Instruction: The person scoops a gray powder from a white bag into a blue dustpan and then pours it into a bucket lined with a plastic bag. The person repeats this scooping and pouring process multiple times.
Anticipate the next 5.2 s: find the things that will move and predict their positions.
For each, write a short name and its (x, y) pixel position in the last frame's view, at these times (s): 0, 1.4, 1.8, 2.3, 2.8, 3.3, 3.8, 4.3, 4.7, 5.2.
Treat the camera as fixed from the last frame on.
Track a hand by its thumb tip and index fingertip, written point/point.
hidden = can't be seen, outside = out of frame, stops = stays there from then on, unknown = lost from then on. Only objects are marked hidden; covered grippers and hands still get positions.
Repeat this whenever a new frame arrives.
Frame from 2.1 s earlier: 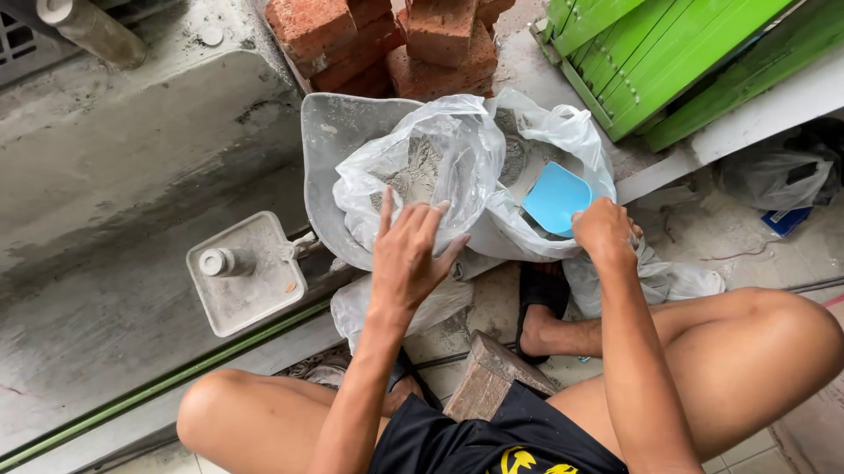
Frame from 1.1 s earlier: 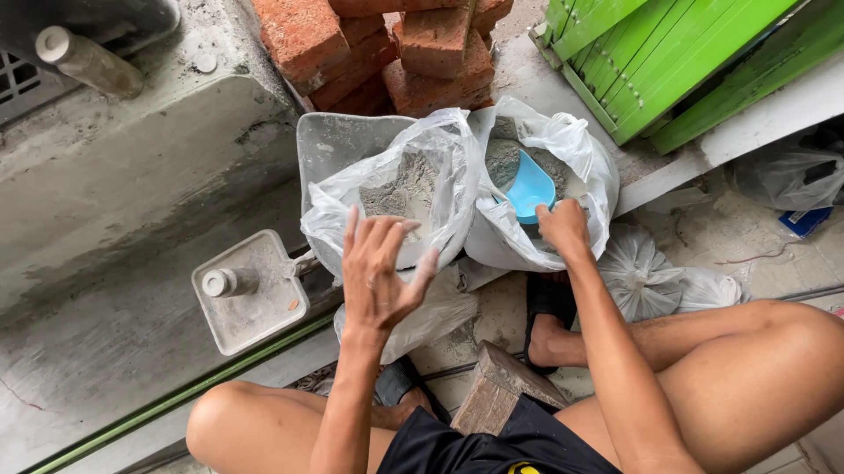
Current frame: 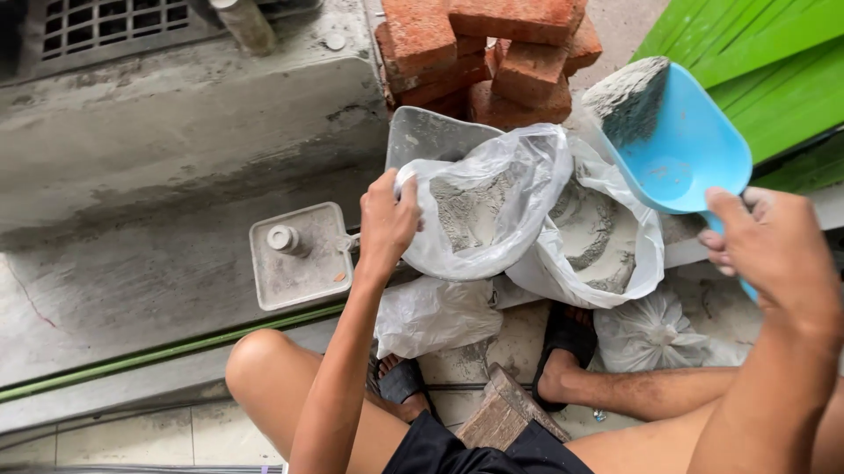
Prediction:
blue plastic scoop: (679, 147) (527, 186) (614, 124) (608, 246) (611, 239) (591, 242) (584, 238) (579, 229) (585, 218) (612, 207)
translucent plastic bag of gray powder: (481, 204) (454, 216) (454, 214) (451, 216) (460, 209) (457, 203) (471, 199) (475, 198) (472, 198) (466, 200)
left hand: (412, 178)/(405, 202) (394, 170)/(384, 197) (377, 173)/(368, 197) (371, 161)/(374, 180) (410, 179)/(375, 208) (416, 196)/(379, 161) (440, 210)/(410, 172) (442, 197)/(427, 175) (433, 199)/(420, 184) (425, 206)/(410, 196)
right hand: (708, 189)/(711, 220) (559, 233)/(591, 225) (653, 180)/(679, 218) (615, 263)/(656, 260) (625, 263)/(653, 259) (601, 264)/(624, 265) (580, 255)/(604, 265) (575, 245)/(587, 259) (586, 240)/(595, 256) (619, 238)/(625, 255)

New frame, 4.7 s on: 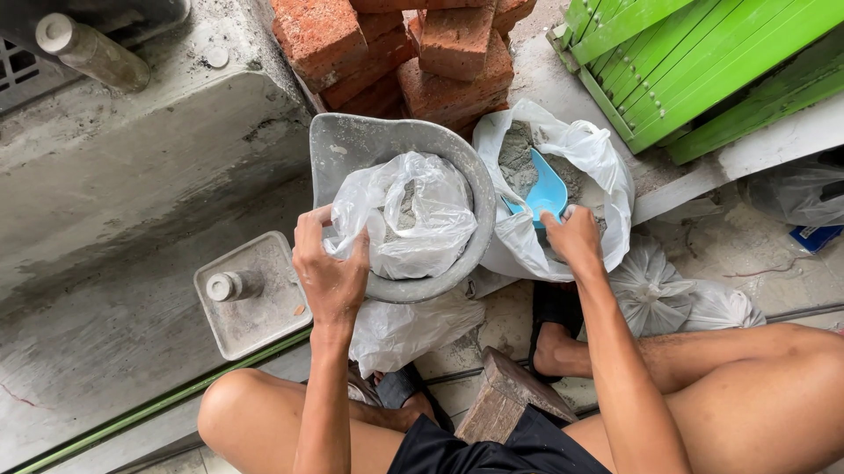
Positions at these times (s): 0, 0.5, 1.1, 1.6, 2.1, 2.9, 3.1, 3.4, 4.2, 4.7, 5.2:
blue plastic scoop: (545, 192) (565, 183) (596, 170) (523, 167) (435, 226) (420, 266) (407, 246) (422, 193) (447, 173) (451, 195) (428, 214)
translucent plastic bag of gray powder: (405, 215) (399, 218) (401, 228) (395, 239) (367, 260) (370, 256) (366, 252) (364, 253) (379, 227) (372, 241) (379, 238)
left hand: (362, 225)/(342, 212) (354, 234)/(334, 228) (348, 239)/(342, 227) (327, 220)/(337, 229) (294, 233)/(295, 196) (311, 234)/(314, 197) (295, 233)/(306, 211) (274, 246)/(265, 232) (466, 211)/(466, 217) (472, 269)/(476, 250) (383, 285)/(396, 281)
right hand: (549, 215)/(561, 231) (578, 216)/(587, 233) (614, 205)/(629, 228) (566, 211)/(577, 227) (477, 245)/(520, 252) (446, 293)/(466, 252) (451, 280)/(459, 253) (463, 245)/(493, 216) (494, 219)/(531, 201) (502, 237)/(532, 215) (474, 245)/(499, 227)

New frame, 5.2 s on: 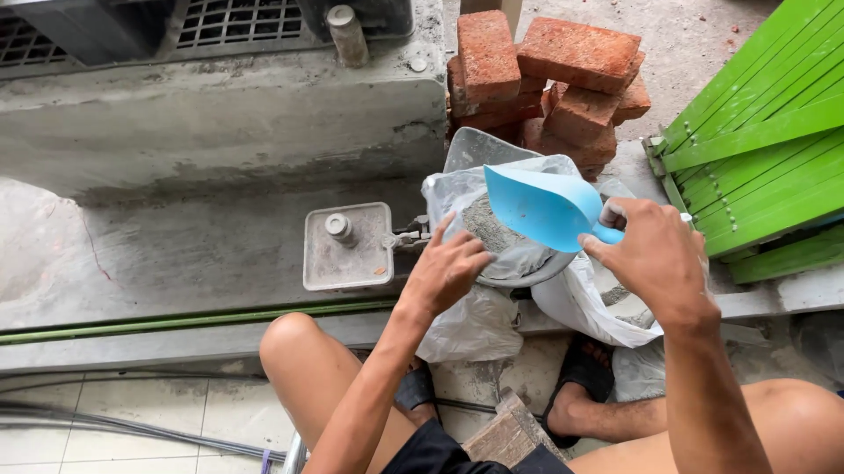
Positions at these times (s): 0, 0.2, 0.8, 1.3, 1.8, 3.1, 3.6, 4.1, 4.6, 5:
blue plastic scoop: (551, 208) (545, 202) (562, 206) (546, 212) (526, 194) (541, 208) (510, 203) (537, 201) (552, 200) (542, 203)
translucent plastic bag of gray powder: (494, 221) (498, 222) (516, 217) (513, 216) (505, 218) (496, 224) (499, 222) (505, 224) (504, 225) (511, 226)
left hand: (481, 259)/(494, 260) (497, 262)/(493, 231) (462, 189)/(451, 197) (470, 186)/(465, 194) (451, 222)/(438, 203) (467, 229)/(448, 215) (440, 207)/(446, 205) (462, 205)/(451, 215) (499, 250)/(460, 215) (475, 247)/(466, 243)
right hand: (580, 240)/(604, 235) (579, 235)/(600, 228) (592, 239)/(611, 223) (589, 235)/(585, 197) (541, 180)/(550, 174) (561, 237)/(542, 212) (532, 234)/(520, 219) (567, 228)/(548, 202) (554, 183)/(584, 194) (551, 176)/(571, 187)

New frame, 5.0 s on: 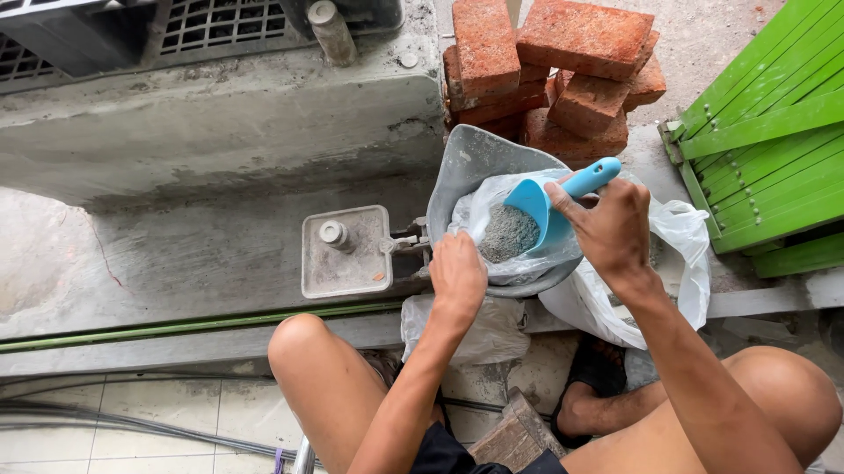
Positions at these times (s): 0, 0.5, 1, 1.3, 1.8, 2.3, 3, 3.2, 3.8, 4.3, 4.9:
left hand: (474, 252)/(465, 247) (475, 245)/(474, 236) (484, 235)/(478, 231) (479, 228)/(469, 219) (489, 230)/(482, 216) (491, 224)/(472, 224) (481, 224)/(482, 199) (483, 220)/(483, 199) (487, 217)/(486, 200) (480, 214)/(477, 210) (468, 207)/(464, 210)
right hand: (548, 183)/(571, 193) (554, 178)/(578, 187) (570, 178)/(585, 192) (585, 164)/(596, 188) (565, 172)/(575, 186) (572, 181)/(585, 194) (586, 164)/(591, 184) (587, 168)/(591, 185) (548, 182)/(565, 190) (568, 194)/(573, 201) (583, 192)/(579, 201)

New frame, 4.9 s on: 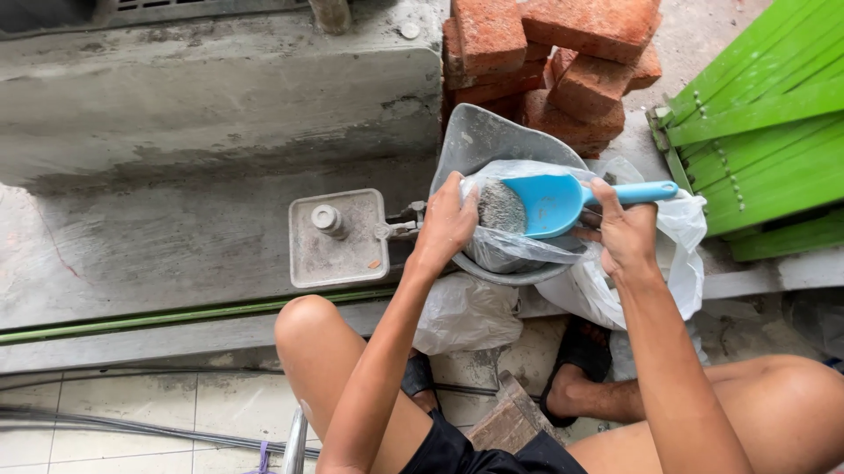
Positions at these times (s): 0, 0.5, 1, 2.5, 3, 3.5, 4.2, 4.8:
blue plastic scoop: (549, 205) (544, 202) (552, 201) (561, 202) (584, 188) (600, 179) (611, 172) (598, 185)
left hand: (474, 191)/(468, 195) (489, 188)/(481, 201) (491, 196)/(478, 202) (467, 190)/(456, 199) (465, 190)/(452, 204) (469, 189)/(453, 203) (462, 173)/(452, 195) (463, 172)/(454, 194)
right hand: (592, 177)/(586, 186) (591, 181)/(585, 186) (598, 177)/(591, 182) (613, 183)/(611, 189) (646, 172)/(648, 180) (670, 163)/(668, 178) (681, 159)/(671, 166) (665, 171)/(661, 178)

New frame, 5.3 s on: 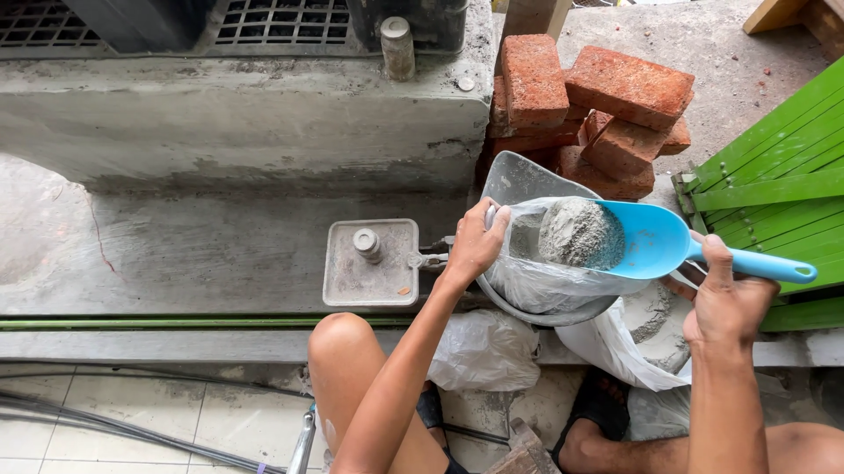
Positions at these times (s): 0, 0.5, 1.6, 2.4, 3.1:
left hand: (507, 209)/(495, 228) (503, 211)/(494, 229) (513, 217)/(500, 221) (506, 214)/(503, 215) (509, 213)/(506, 213)
right hand: (710, 237)/(699, 239) (693, 239)/(683, 242) (713, 244)/(703, 248) (691, 224)/(682, 221) (699, 226)/(696, 222)

